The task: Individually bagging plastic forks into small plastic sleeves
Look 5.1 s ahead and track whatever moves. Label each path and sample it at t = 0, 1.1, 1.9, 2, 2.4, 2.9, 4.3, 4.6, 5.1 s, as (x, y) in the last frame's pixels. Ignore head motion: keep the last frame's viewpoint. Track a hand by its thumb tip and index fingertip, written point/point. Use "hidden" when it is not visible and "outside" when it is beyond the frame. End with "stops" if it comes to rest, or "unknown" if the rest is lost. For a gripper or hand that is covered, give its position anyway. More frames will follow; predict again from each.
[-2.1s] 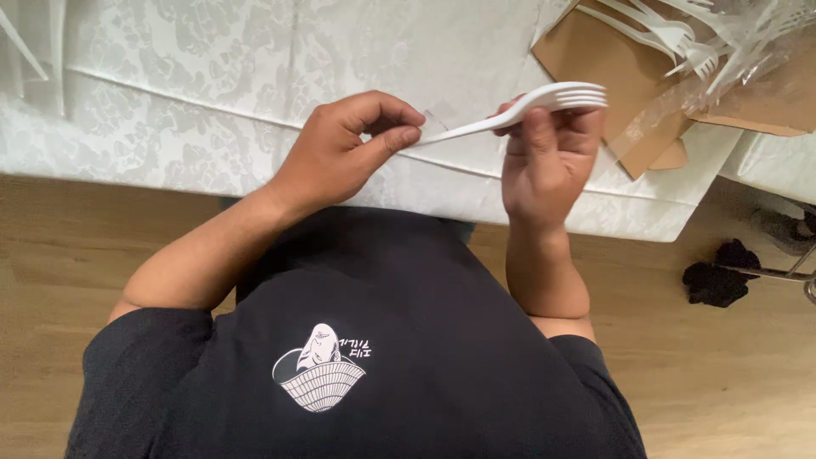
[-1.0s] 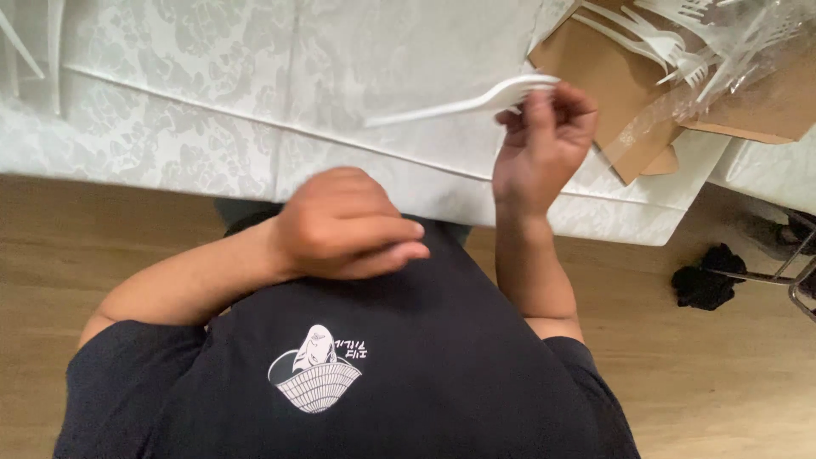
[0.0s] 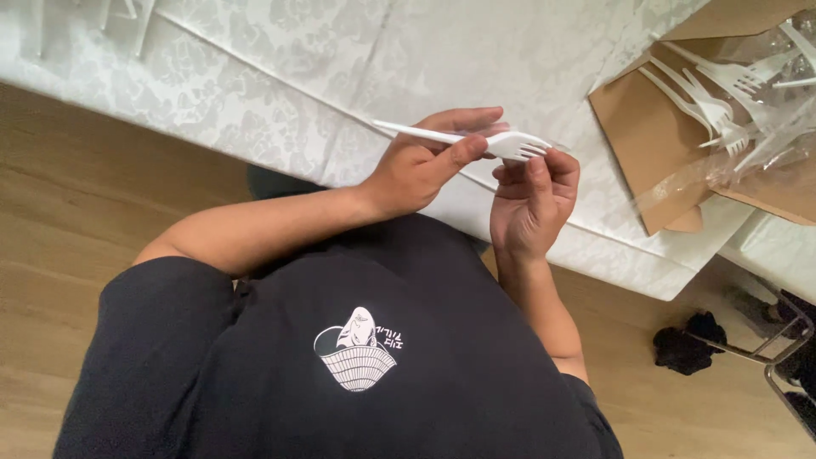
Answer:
white plastic fork: (465, 140) (454, 125) (416, 109) (414, 101) (404, 100) hidden (424, 180) (424, 179) (419, 188)
clear plastic sleeve: (472, 138) (466, 130) (432, 114) (426, 107) (424, 106) (485, 186) (427, 185) (428, 182) (423, 192)
left hand: (482, 137)/(500, 108) (458, 115)/(486, 109) (466, 121)/(484, 100) (468, 119)/(485, 100) (427, 97)/(456, 98) (467, 194)/(461, 184) (475, 149)/(469, 155) (472, 150)/(468, 162) (466, 157)/(471, 163)
right hand: (537, 163)/(549, 154) (535, 164)/(537, 157) (482, 179)/(494, 149) (478, 181)/(488, 153) (529, 160)/(528, 154) (521, 199)/(523, 198) (510, 136)/(496, 125) (516, 149)/(515, 111) (534, 129)/(506, 115)

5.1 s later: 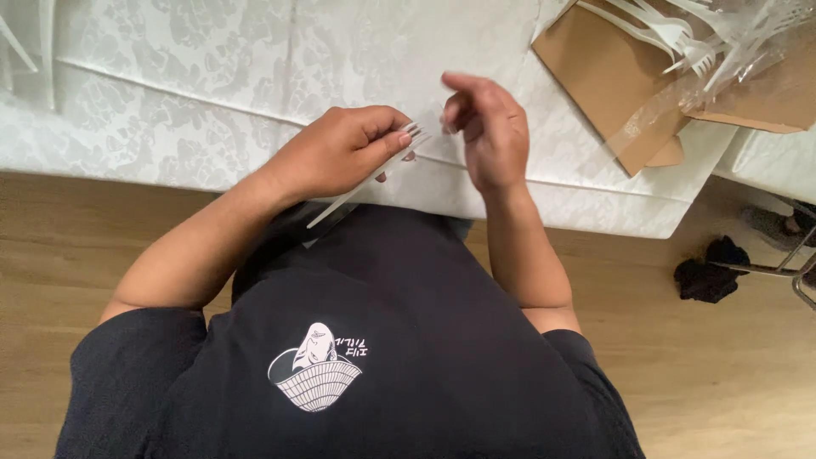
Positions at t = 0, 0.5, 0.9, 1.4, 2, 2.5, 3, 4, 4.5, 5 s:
white plastic fork: (367, 179) (369, 180) (372, 175) (395, 121) (369, 197) (426, 149) (429, 147) hidden hidden hidden
clear plastic sleeve: (372, 182) (374, 183) (381, 173) (403, 118) (381, 202) (433, 147) (433, 147) hidden hidden hidden
left hand: (406, 137)/(416, 141) (413, 138)/(416, 143) (421, 134)/(430, 134) (416, 117)/(426, 119) (421, 170)/(424, 178) (436, 160)/(431, 169) (431, 159)/(428, 171) (224, 71)/(246, 64) unknown
right hand: (475, 91)/(446, 82) (439, 110)/(427, 101) (492, 84)/(457, 72) (450, 101)/(434, 96) (453, 182)/(443, 173) (450, 128)/(439, 121) (451, 117)/(435, 125) (546, 92)/(518, 121) (565, 83)/(548, 98) (705, 52)/(741, 44)

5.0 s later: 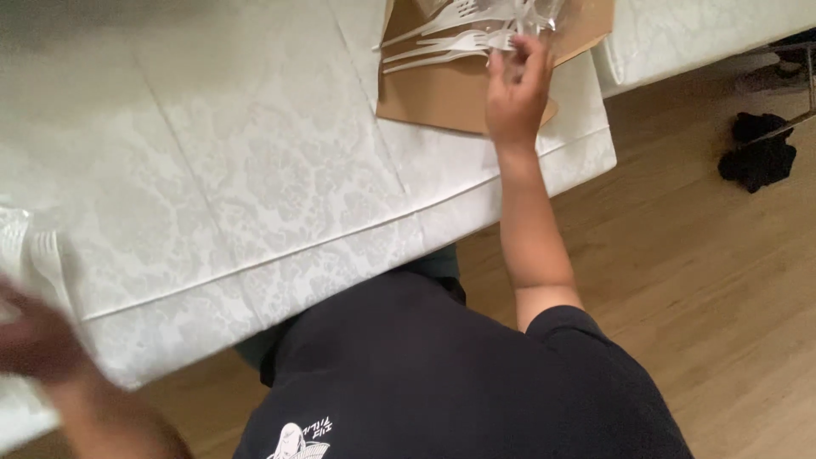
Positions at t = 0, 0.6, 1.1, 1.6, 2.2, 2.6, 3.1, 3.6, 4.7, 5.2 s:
clear plastic sleeve: hidden (537, 18) (538, 20) (313, 225) (279, 224) (247, 85) (312, 106) (335, 127) (249, 130) (252, 131)
right hand: (493, 59)/(507, 42) outside outside/(557, 11) (324, 260)/(318, 250) (328, 246)/(338, 259) (290, 138)/(300, 150) (307, 111)/(309, 100) (357, 57)/(335, 54) (300, 150)/(325, 166) (298, 157)/(321, 176)

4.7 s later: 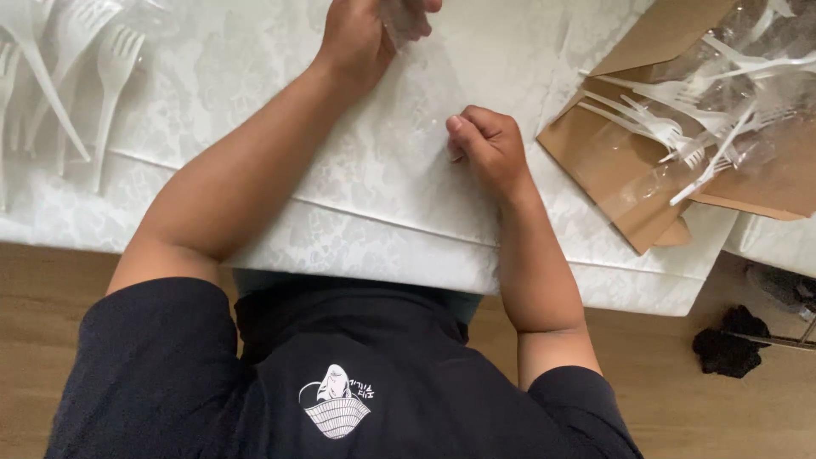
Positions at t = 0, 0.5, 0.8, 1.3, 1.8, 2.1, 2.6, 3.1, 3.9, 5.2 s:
clear plastic sleeve: (421, 64) (422, 67) (406, 57) (474, 81) (456, 55) (471, 52) (426, 60) (441, 75) (465, 97) (454, 69)
white plastic fork: (648, 89) (648, 89) (648, 89) (648, 89) (648, 89) (648, 89) (648, 89) (648, 89) (648, 89) (768, 84)
right hand: (452, 120)/(461, 151) (448, 126)/(453, 159) (444, 130)/(451, 159) (459, 104)/(459, 111) (456, 103)/(457, 116) (450, 114)/(446, 134) (453, 132)/(463, 153) (481, 131)/(494, 155) (475, 101)/(469, 95) (715, 96)/(753, 95)

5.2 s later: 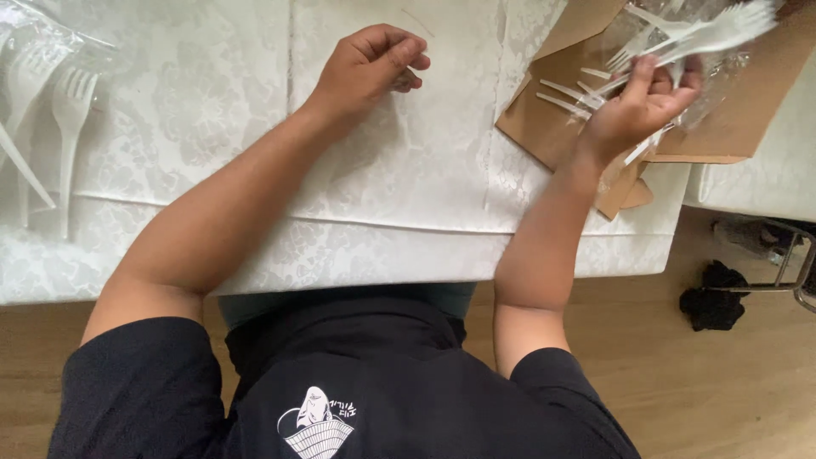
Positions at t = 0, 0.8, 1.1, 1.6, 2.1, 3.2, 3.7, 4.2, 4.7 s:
clear plastic sleeve: (408, 70) (426, 109) (427, 118) (409, 138) (454, 53) (401, 56) (417, 130) (404, 97) (418, 101)
white plastic fork: (689, 46) (533, 64) (476, 67) (415, 126) (457, 52) (389, 56) (406, 138) (404, 99) (416, 105)
left hand: (415, 45)/(422, 52) (438, 93)/(443, 90) (439, 100)/(446, 100) (440, 99)/(446, 103) (415, 101)/(435, 48) (427, 83)/(442, 72) (431, 109)/(432, 111) (406, 38)/(420, 41) (426, 75)/(433, 74)
right hand: (646, 64)/(678, 58) (517, 70)/(525, 64) (476, 78)/(493, 59) (460, 87)/(475, 85) (516, 61)/(528, 71) (478, 77)/(483, 73) (503, 77)/(543, 43) (403, 143)/(412, 140) (405, 131)/(408, 115)

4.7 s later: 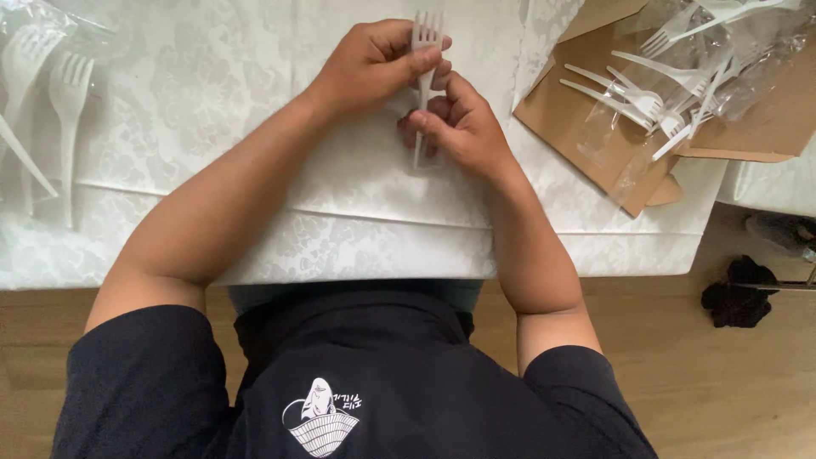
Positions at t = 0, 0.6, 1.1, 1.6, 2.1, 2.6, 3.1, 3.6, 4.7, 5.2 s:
clear plastic sleeve: (427, 83) (423, 86) (415, 135) (423, 140) (418, 138) (414, 124) (411, 112) (403, 127) hidden (76, 76)
white plastic fork: (425, 87) (425, 94) (415, 142) (425, 145) (419, 143) (415, 128) (412, 118) (403, 131) hidden (78, 95)
left hand: (436, 54)/(444, 52) (416, 18)/(419, 37) (433, 54)/(428, 92) (443, 70)/(441, 87) (442, 68)/(430, 75) (444, 69)/(433, 45) (434, 53)/(439, 60) (443, 55)/(438, 74) unknown
right hand: (412, 116)/(416, 98) (415, 111)/(433, 114) (458, 80)/(459, 78) (453, 73)/(455, 67) (456, 75)/(450, 75) (469, 64)/(461, 71) (466, 71)/(492, 33) (457, 72)/(453, 84) (638, 40)/(668, 33) (638, 30)/(638, 18)

